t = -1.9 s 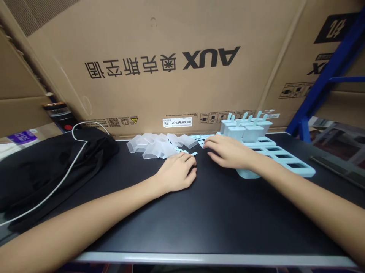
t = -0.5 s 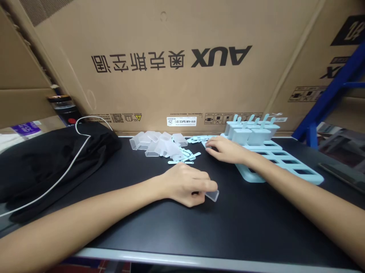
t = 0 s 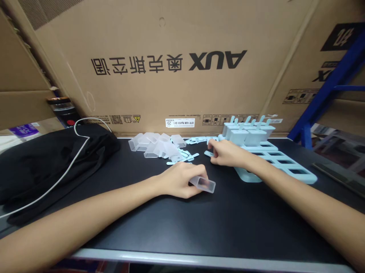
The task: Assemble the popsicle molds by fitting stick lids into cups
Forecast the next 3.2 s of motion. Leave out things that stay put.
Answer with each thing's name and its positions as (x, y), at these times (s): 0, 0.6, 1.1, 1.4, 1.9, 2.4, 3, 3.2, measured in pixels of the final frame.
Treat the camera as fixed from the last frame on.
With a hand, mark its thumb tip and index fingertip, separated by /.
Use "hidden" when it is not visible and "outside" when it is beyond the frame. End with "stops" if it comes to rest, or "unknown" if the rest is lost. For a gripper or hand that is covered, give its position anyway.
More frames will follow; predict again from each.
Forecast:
translucent popsicle cup: (203, 184) (192, 162) (190, 169) (194, 182) (195, 196) (198, 194) (197, 167) (198, 162)
light blue slotted lid: (209, 153) (216, 149) (195, 167) (200, 182) (202, 198) (204, 194) (205, 164) (205, 154)
light blue popsicle stick: hidden hidden hidden hidden (194, 158) (196, 161) (215, 142) (220, 144)
left hand: (204, 188)/(205, 184) (207, 172)/(197, 158) (204, 177)/(205, 160) (203, 191)/(208, 177) (205, 209)/(210, 193) (208, 209)/(210, 190) (207, 179)/(195, 164) (199, 170)/(195, 162)
right hand: (215, 157)/(211, 151) (217, 155)/(220, 149) (196, 167)/(199, 175) (208, 172)/(208, 182) (203, 160)/(200, 159) (203, 162)/(199, 162) (221, 132)/(226, 136) (225, 130)/(232, 133)

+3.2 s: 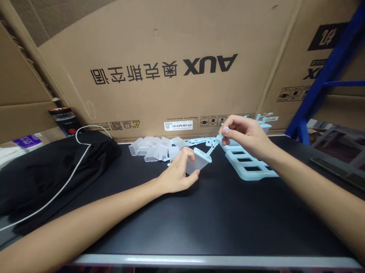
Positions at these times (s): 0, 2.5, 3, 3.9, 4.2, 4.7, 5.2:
translucent popsicle cup: (196, 163) (274, 134) (273, 134) stops
light blue slotted lid: (202, 155) (277, 125) (275, 126) (273, 128) stops
light blue popsicle stick: (215, 144) (281, 122) (278, 121) (274, 121) stops
left hand: (197, 170)/(193, 163) (205, 176)/(198, 177) (205, 176)/(198, 177) (201, 175)/(198, 177) (199, 174)/(196, 177) (194, 169)/(192, 166) (194, 169)/(198, 167)
right hand: (219, 130)/(226, 133) (279, 131)/(272, 128) unknown

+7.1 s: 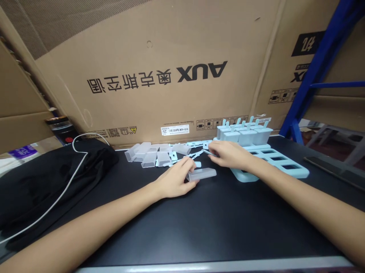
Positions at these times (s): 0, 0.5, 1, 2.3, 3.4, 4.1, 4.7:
translucent popsicle cup: (202, 174) (128, 132) (130, 145) (190, 196) (188, 173) (195, 188) (189, 166)
light blue slotted lid: (209, 144) (209, 144) (208, 147) (211, 148) (192, 171) (201, 186) (195, 161)
light blue popsicle stick: hidden hidden hidden hidden (195, 155) (199, 157) (210, 142)
left hand: (195, 180)/(191, 174) (135, 139)/(128, 135) (134, 147)/(126, 147) (185, 202)/(190, 194) (199, 176)/(199, 165) (207, 199)/(207, 180) (193, 175)/(195, 151)
right hand: (211, 154)/(216, 155) (214, 152)/(218, 152) (214, 153)/(218, 153) (216, 153)/(218, 150) (195, 170)/(200, 182) (204, 158)/(204, 158) (210, 141)/(212, 143)

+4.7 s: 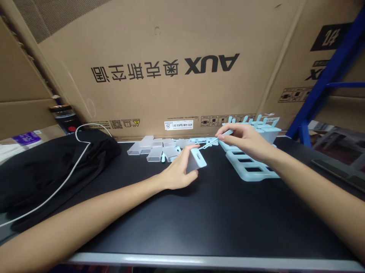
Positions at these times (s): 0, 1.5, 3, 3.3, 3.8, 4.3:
translucent popsicle cup: (192, 162) (243, 142) stops
light blue slotted lid: (199, 157) (246, 133) (245, 138) stops
light blue popsicle stick: (216, 139) (248, 126) (247, 132) stops
left hand: (196, 171)/(199, 147) (204, 177)/(202, 177) (201, 177)/(202, 177) (192, 166)/(189, 166) (189, 168)/(186, 170) (188, 165)/(189, 164)
right hand: (216, 137)/(217, 140) (246, 138)/(250, 132) (247, 144)/(250, 138) (245, 130)/(248, 123) (201, 154)/(199, 157) (191, 135)/(186, 137)

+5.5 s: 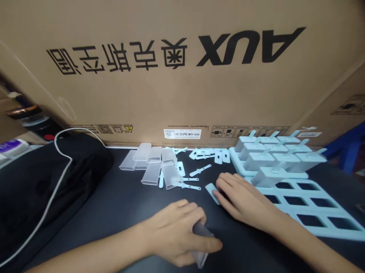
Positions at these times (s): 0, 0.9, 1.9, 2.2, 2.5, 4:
translucent popsicle cup: (201, 244) (204, 240) (202, 251) (205, 261) (204, 257) (207, 236)
light blue slotted lid: (213, 193) (214, 195) (214, 195) (214, 195) (214, 195) (210, 210)
light blue popsicle stick: (200, 170) (200, 170) (197, 172) (199, 170) (219, 169) (231, 203)
left hand: (201, 255)/(218, 245) outside/(211, 233) outside/(212, 239) outside/(221, 232) outside/(217, 224) (220, 258)/(211, 192)
right hand: (215, 191)/(220, 195) (250, 232)/(256, 240) (208, 176)/(204, 175) (209, 173)/(201, 170) (223, 178)/(221, 179) (209, 219)/(215, 224)

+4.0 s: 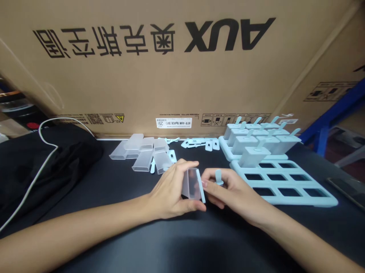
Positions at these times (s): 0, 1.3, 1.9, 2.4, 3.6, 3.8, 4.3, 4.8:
translucent popsicle cup: (192, 184) (189, 212) (186, 211) (187, 213) (269, 167) (283, 160) (280, 158) (278, 158)
light blue slotted lid: (200, 186) (196, 210) (199, 211) (200, 214) (284, 162) (298, 153) (288, 150) (284, 152)
light blue popsicle stick: (219, 177) (242, 176) (225, 186) (214, 200) (300, 155) (311, 150) (299, 147) (293, 147)
left hand: (207, 216)/(199, 164) (200, 227)/(212, 218) (199, 238)/(209, 214) (200, 236)/(196, 215) (213, 227)/(227, 222) (212, 225)/(226, 224) (212, 225)/(225, 227) (212, 224)/(224, 228)
right hand: (196, 185)/(203, 192) (244, 170)/(222, 172) (225, 192)/(216, 188) (210, 209)/(201, 201) unknown

